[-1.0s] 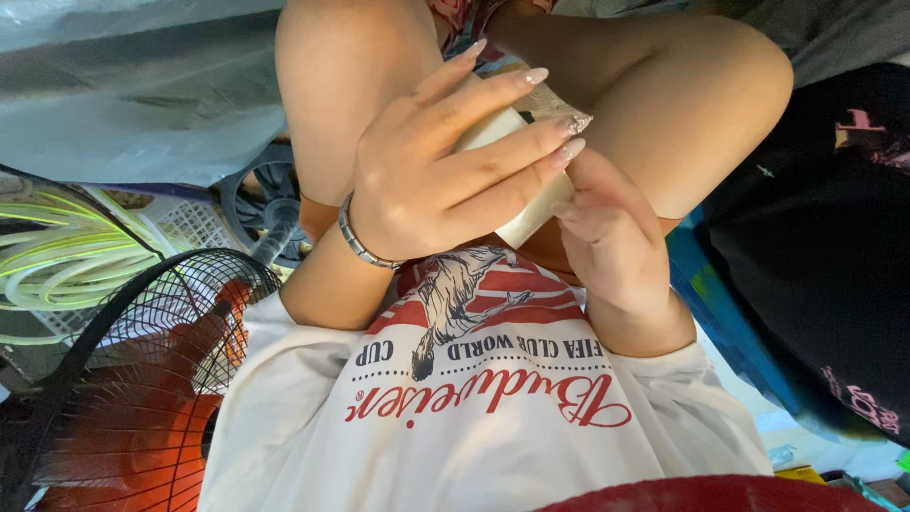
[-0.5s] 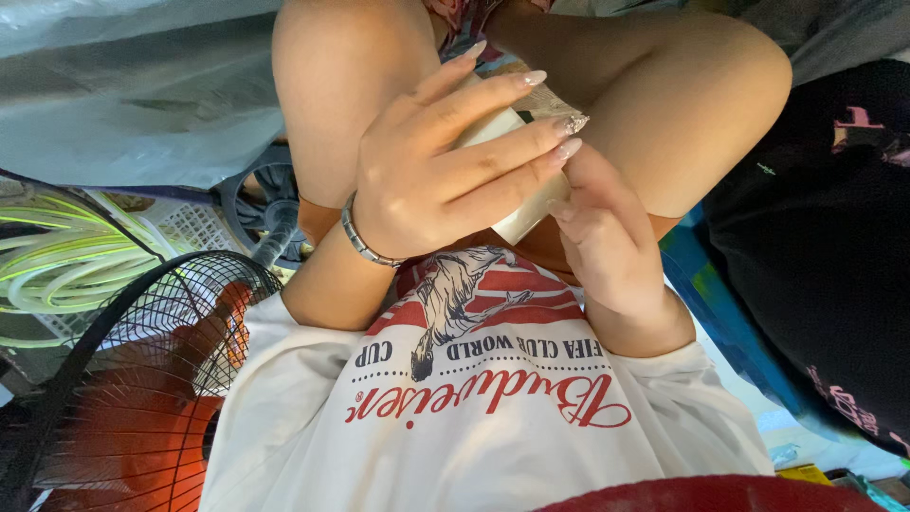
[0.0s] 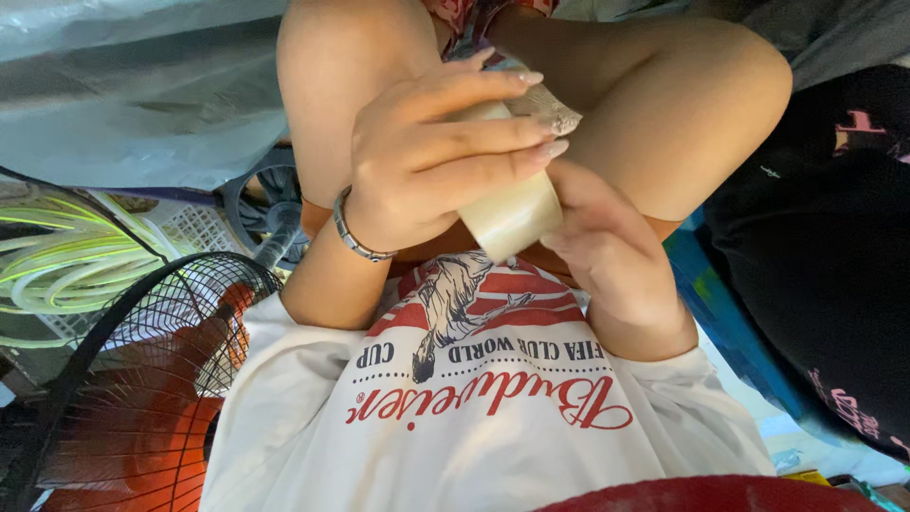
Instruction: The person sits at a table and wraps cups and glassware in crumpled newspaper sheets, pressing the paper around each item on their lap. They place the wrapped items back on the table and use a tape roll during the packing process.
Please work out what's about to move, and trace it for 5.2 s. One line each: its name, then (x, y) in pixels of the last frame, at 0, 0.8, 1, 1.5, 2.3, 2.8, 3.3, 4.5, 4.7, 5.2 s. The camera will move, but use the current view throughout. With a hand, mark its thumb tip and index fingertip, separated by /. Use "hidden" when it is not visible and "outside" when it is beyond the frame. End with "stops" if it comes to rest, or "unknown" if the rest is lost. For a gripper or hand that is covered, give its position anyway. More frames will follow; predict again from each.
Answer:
roll of clear packing tape: (500, 182) (509, 195) (512, 195) (515, 182) (515, 180) (520, 178) (511, 174) (491, 205) (488, 234) (477, 260)
left hand: (523, 175)/(549, 150) (538, 191)/(562, 169) (548, 189)/(561, 171) (533, 174)/(563, 157) (542, 170)/(564, 154) (536, 171)/(564, 158) (533, 162)/(560, 147) (492, 150)/(527, 127) (506, 179)/(533, 159) (502, 215)/(529, 196)
right hand: (569, 247)/(521, 163) (586, 229)/(540, 192) (590, 234)/(552, 177) (560, 222)/(523, 159) (578, 215)/(531, 172) (574, 206)/(536, 155) (570, 219)/(522, 153) (549, 221)/(580, 165) (524, 239)/(540, 189) (532, 255)/(531, 230)

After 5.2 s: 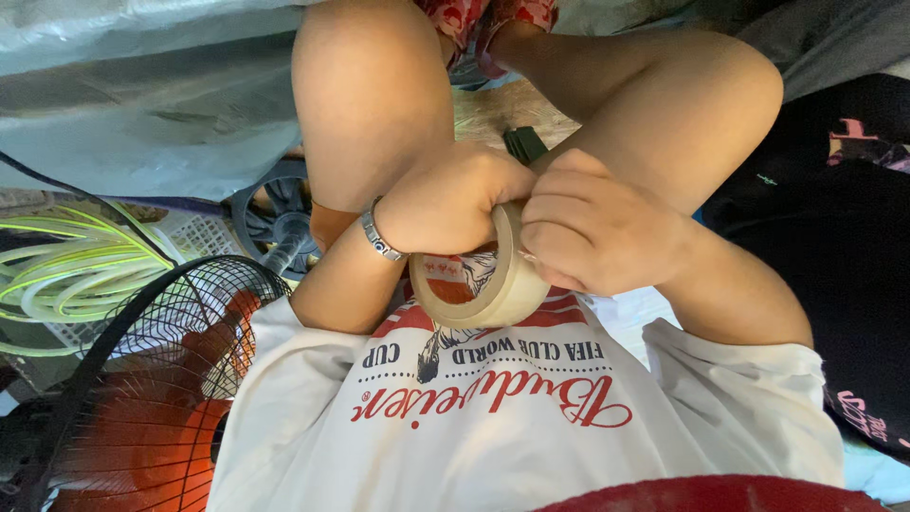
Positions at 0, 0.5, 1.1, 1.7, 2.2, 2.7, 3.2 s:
roll of clear packing tape: (481, 266) (489, 241) (499, 180) (651, 217) (640, 207) (689, 154) outside
left hand: (505, 222)/(531, 204) (500, 194)/(539, 178) (489, 145)/(508, 97) (517, 226)/(518, 226) (529, 231)/(523, 233) (517, 226)/(517, 225) (529, 213)/(522, 204)
right hand: (535, 261)/(533, 236) (547, 234)/(557, 215) (521, 262)/(527, 210) (648, 303)/(656, 251) (642, 293)/(655, 239) (662, 245)/(701, 205) outside

